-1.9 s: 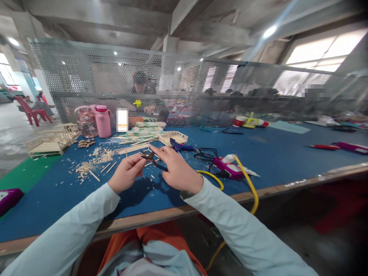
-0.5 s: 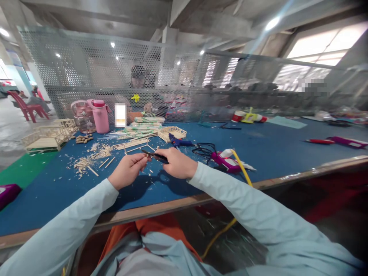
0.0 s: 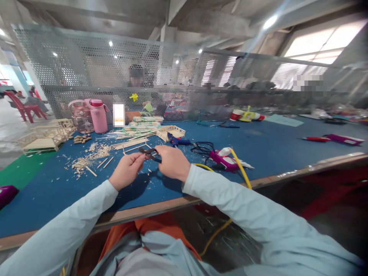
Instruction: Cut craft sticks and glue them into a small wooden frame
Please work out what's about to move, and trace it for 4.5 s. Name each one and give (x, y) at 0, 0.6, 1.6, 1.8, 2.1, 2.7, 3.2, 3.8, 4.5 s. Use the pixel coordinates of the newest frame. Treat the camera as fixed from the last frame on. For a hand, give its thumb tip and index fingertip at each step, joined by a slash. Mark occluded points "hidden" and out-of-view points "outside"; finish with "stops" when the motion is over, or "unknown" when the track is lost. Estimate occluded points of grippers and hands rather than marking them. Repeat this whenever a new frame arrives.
blue-handled cutting pliers: (153, 155) (162, 152) (150, 151) (149, 153) (169, 147) (169, 155) (179, 158) stops
short wooden craft stick: (143, 155) (145, 154) (141, 158) (141, 156) (121, 142) (125, 146) (129, 143) (130, 150) (132, 159)
left hand: (148, 156)/(151, 162) (149, 157)/(142, 141) (145, 154)/(146, 150) (146, 154)/(145, 149) (123, 139)/(120, 133) (126, 141)/(122, 147) (129, 144)/(126, 146) (129, 147)/(125, 152) (134, 163)/(133, 161)
right hand: (160, 160)/(155, 154) (163, 160)/(155, 153) (143, 157)/(142, 155) (143, 157)/(141, 156) (162, 150)/(166, 147) (168, 157)/(167, 157) (134, 150)/(131, 146) (137, 159)/(136, 160) (133, 164)/(131, 162)

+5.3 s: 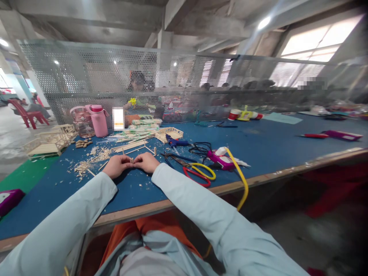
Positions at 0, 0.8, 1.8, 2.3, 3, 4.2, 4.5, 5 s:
red and yellow scissors: (193, 169) (193, 169) (164, 168) (136, 154) (155, 142) (141, 153) stops
short wooden craft stick: (133, 162) (133, 161) (134, 164) (134, 162) (128, 154) (133, 140) stops
left hand: (134, 165)/(133, 165) (134, 164)/(133, 167) (134, 164)/(134, 166) (134, 163)/(135, 163) (130, 154)/(130, 160) (133, 137)/(124, 142) stops
right hand: (133, 166)/(132, 165) (134, 166)/(133, 162) (171, 177)/(161, 164) (132, 158)/(132, 148) (144, 144)/(149, 138) (138, 152)/(131, 151) stops

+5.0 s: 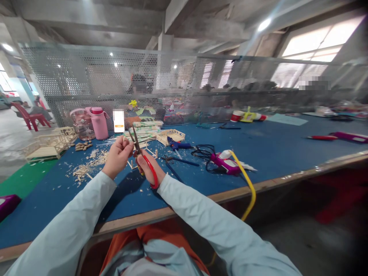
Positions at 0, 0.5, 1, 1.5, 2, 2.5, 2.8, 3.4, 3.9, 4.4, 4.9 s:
red and yellow scissors: (141, 157) (148, 152) (154, 148) (148, 151) (150, 151) (149, 151) (145, 155) (147, 153) (156, 150) (180, 159) (155, 159)
short wooden craft stick: (133, 145) (131, 145) (124, 154) (129, 164) (130, 164) (130, 165) (131, 165) stops
left hand: (136, 142)/(125, 147) (133, 143)/(125, 145) (127, 155)/(114, 154) (134, 166)/(123, 160) (132, 167)/(122, 161) (134, 167)/(123, 163) (134, 168)/(124, 164) (135, 167)/(123, 164) (136, 168)/(125, 164) (136, 168)/(126, 166) (136, 169)/(127, 167)

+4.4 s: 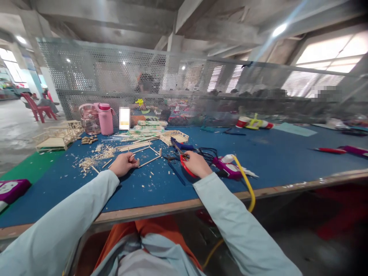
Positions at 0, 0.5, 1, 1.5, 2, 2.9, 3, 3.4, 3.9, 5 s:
red and yellow scissors: (183, 159) (157, 157) (139, 152) (153, 148) (142, 155) (144, 154) (144, 154) (154, 149) (154, 150) (187, 174)
left hand: (139, 165)/(130, 162) (139, 166)/(130, 163) (139, 166)/(134, 164) (140, 166)/(140, 160) (140, 167)/(140, 162) (140, 165)/(141, 165) stops
right hand: (183, 159)/(182, 156) (150, 157)/(153, 154) (136, 154)/(136, 145) (148, 152)/(146, 141) (143, 158)/(138, 150) (139, 159)/(138, 148) (138, 159)/(138, 149) (144, 150)/(148, 143) (145, 152)/(149, 143) (190, 172)/(188, 172)

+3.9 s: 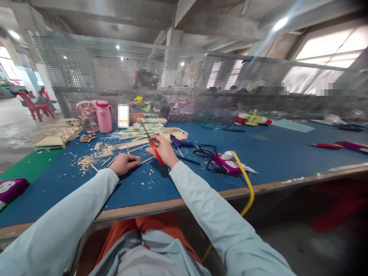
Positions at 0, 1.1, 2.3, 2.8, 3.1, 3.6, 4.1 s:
blue-handled cutting pliers: (187, 160) (187, 160) (187, 160) (174, 156) (178, 150) (152, 138) (166, 133)
red and yellow scissors: (154, 147) (187, 171) (196, 166) stops
short wooden craft stick: (139, 160) (138, 160) (142, 147) (146, 150) (142, 148) (138, 143) (141, 143)
left hand: (140, 163)/(140, 164) (141, 163)/(140, 166) (136, 145)/(136, 150) (150, 149)/(141, 152) (147, 152)/(142, 156) (140, 140)/(136, 144) (138, 136)/(130, 142)
right hand: (145, 149)/(148, 140) (189, 169)/(188, 169) (147, 149)/(146, 151) (169, 165)/(173, 167) (182, 148)/(182, 151) (151, 154)/(153, 153) (161, 159)/(155, 128)

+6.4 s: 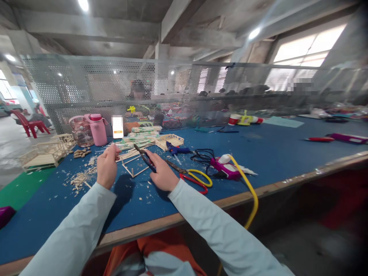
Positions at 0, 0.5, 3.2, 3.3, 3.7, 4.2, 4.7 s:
blue-handled cutting pliers: (145, 158) (143, 159) (163, 186) stops
red and yellow scissors: (191, 177) (191, 177) (179, 170) (185, 176) (194, 161) (150, 171) (149, 172)
short wooden craft stick: (119, 150) (128, 151) hidden (134, 154) (138, 154) stops
left hand: (115, 144)/(120, 153) (129, 151)/(134, 152) unknown
right hand: (153, 173)/(143, 150) (151, 174)/(141, 152) (178, 175)/(177, 168) (187, 176)/(184, 169) (199, 166)/(194, 154) (149, 170)/(144, 169) (149, 173)/(142, 171)

